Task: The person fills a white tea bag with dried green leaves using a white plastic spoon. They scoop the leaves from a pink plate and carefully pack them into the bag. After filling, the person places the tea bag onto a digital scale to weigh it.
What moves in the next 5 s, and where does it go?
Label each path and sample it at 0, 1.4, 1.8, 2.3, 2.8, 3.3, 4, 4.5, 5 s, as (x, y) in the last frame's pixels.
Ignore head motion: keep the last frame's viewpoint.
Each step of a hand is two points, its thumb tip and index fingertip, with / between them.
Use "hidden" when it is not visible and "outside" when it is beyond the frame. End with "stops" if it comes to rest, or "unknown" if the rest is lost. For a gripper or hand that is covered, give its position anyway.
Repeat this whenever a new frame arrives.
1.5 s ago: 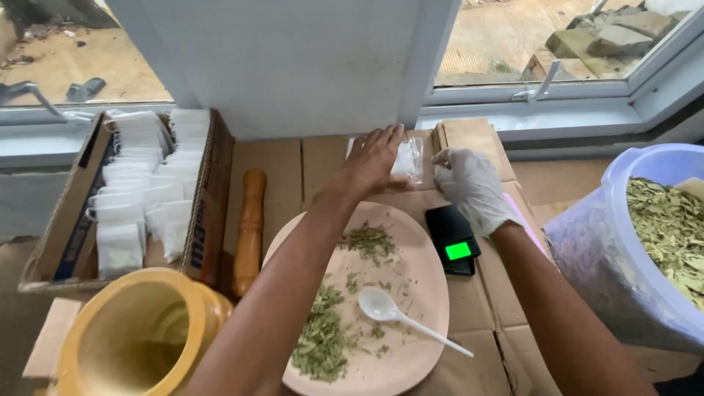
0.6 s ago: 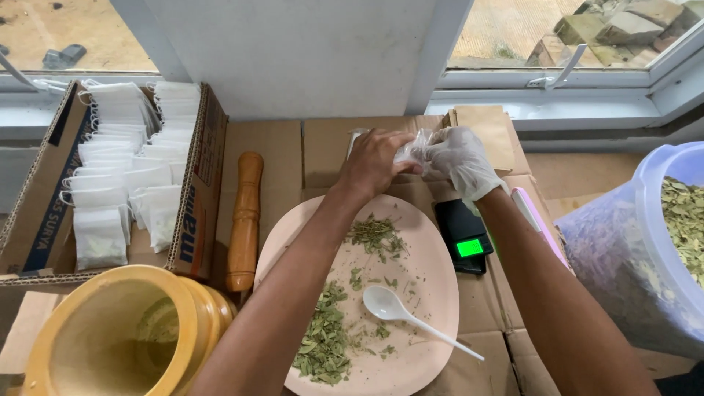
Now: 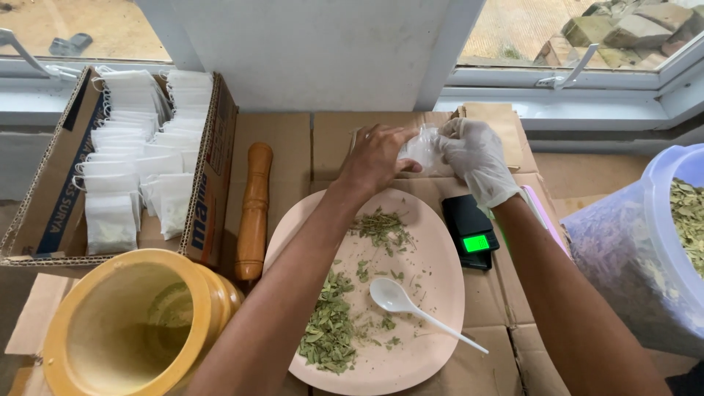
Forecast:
clear plastic packet of empty tea bags: (409, 152) (395, 166) stops
left hand: (416, 165)/(419, 132) (377, 269)/(380, 238) (369, 267)/(380, 235) (393, 282)/(393, 258) (386, 273)/(387, 269) (383, 271)/(386, 267) (386, 270)/(388, 269) (390, 279)/(396, 272) (381, 270)/(384, 269)
right hand: (433, 135)/(438, 141) (403, 260)/(400, 252) (400, 275)/(391, 264) (394, 273)/(390, 263) (392, 278)/(387, 265) (397, 269)/(394, 259) (391, 275)/(393, 254) (393, 273)/(394, 249) (397, 270)/(389, 260)

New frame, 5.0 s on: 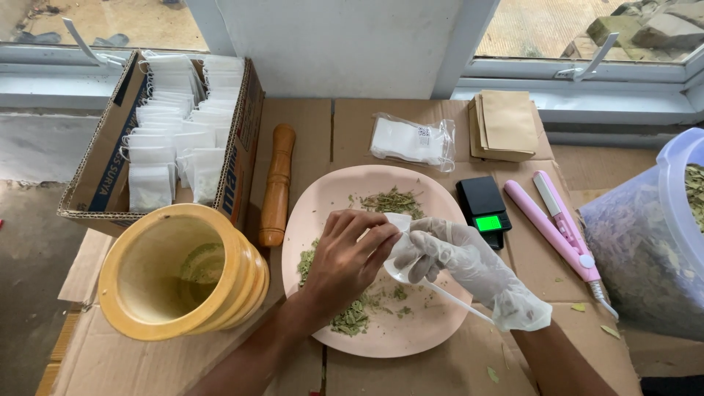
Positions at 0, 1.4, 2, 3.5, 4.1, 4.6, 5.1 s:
white tea bag: (398, 233) (396, 234) (397, 242) (403, 246) (401, 242) (387, 226) (364, 218)
white plastic spoon: (427, 284) (427, 284) (427, 284) (427, 284) (427, 284) (427, 284) (410, 251)
left hand: (395, 236)/(398, 235) (394, 234)/(399, 231) (397, 236)/(402, 234) (399, 241)/(406, 233) (397, 240)/(406, 234) (385, 227)/(390, 223) (359, 219)/(362, 219)
right hand: (411, 239)/(403, 233) (405, 255)/(402, 233) (390, 265)/(390, 237) (388, 265)/(391, 248) (379, 270)/(389, 257) (419, 262)/(422, 244) (404, 270)/(410, 254)

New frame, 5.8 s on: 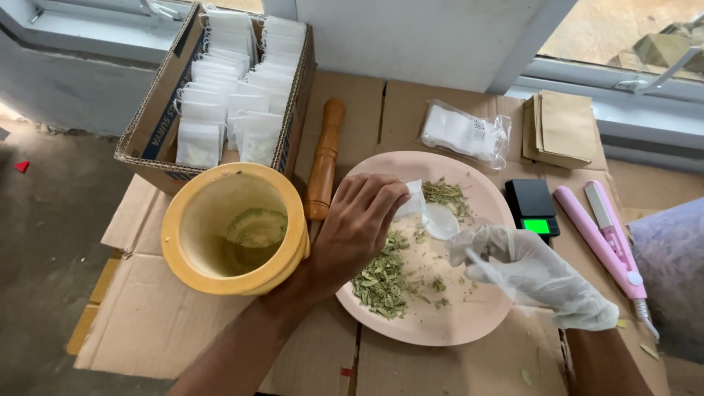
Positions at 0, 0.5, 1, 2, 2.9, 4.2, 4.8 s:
white tea bag: (409, 199) (412, 199) (411, 200) (409, 205) (413, 207) (419, 217) (419, 216)
white plastic spoon: (458, 242) (419, 301) (416, 270) (450, 241) (443, 256) (473, 229) (480, 234)
left hand: (407, 203)/(407, 192) (405, 198)/(407, 197) (405, 199)/(406, 197) (407, 205)/(409, 205) (410, 208)/(414, 207) (423, 233)/(426, 216) (426, 233)/(427, 218)
right hand: (464, 273)/(456, 264) (424, 286)/(416, 294) (418, 254)/(413, 258) (455, 249)/(457, 231) (442, 235)/(447, 251) (479, 235)/(472, 228) (474, 243)/(486, 234)

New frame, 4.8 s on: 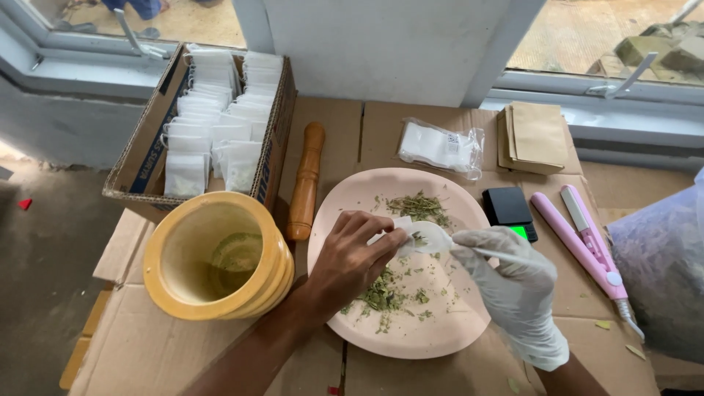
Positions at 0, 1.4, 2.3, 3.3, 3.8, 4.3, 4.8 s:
white tea bag: (396, 231) (381, 212) (382, 214) (387, 220) stops
white plastic spoon: (453, 245) (391, 276) (450, 245) (464, 230) (447, 238) (435, 245) (421, 256)
left hand: (404, 247)/(404, 233) (375, 218)/(378, 208) (377, 215)/(380, 217) (383, 223)/(385, 223) stops
right hand: (450, 254)/(459, 245) (400, 278)/(390, 275) (453, 234)/(452, 230) (462, 221)/(463, 224) (451, 227)/(448, 231) (447, 226)/(439, 235) (423, 241)/(421, 250)

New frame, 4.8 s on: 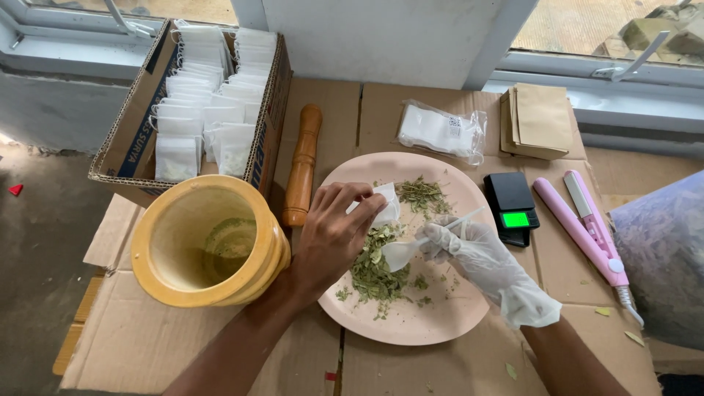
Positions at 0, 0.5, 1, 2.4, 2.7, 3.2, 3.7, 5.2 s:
white tea bag: (384, 205) (384, 204) (383, 204) (394, 224) (385, 211) (380, 202) (381, 206) (391, 221)
white plastic spoon: (419, 243) (415, 241) (426, 227) (436, 237) (465, 212) (425, 222) (423, 236) (447, 220)
left hand: (379, 205)/(382, 207) (380, 205)/(382, 207) (379, 206)/(381, 207) (402, 236)/(404, 221) (380, 214)/(386, 214) (375, 204)/(378, 204) (377, 206)/(378, 207) (396, 227)/(400, 225)
right hand: (422, 229)/(419, 237) (420, 231)/(418, 237) (441, 215)/(431, 227) (433, 247)/(436, 231) (490, 196)/(477, 201) (427, 233)/(421, 218) (434, 230)/(428, 230) (458, 213)/(452, 212)

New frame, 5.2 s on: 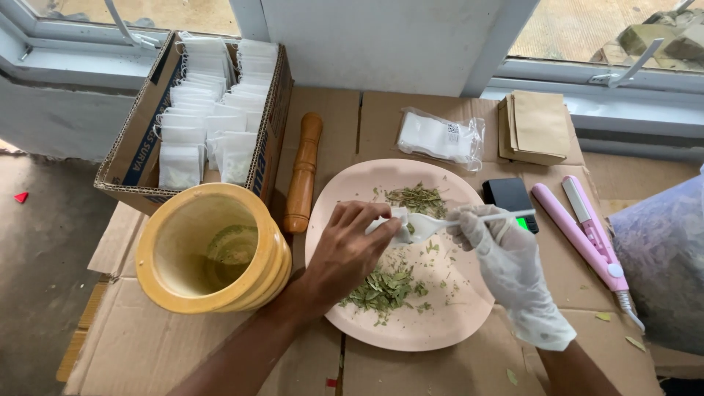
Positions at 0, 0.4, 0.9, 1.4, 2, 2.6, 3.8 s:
white plastic spoon: (447, 223) (447, 231) (463, 238) (451, 255) (421, 250) (475, 212) (437, 239)
left hand: (396, 231)/(400, 229) (396, 233)/(404, 230) (382, 218)/(387, 218) (383, 214)/(383, 216) (383, 215)/(383, 217) (387, 219)/(389, 220) (399, 241)/(400, 224)
right hand: (457, 217)/(451, 216) (449, 229)/(449, 220) (480, 215)/(468, 225) (451, 225)/(456, 247) (431, 229)/(424, 248) (505, 196)/(488, 203) (437, 249)/(438, 241)

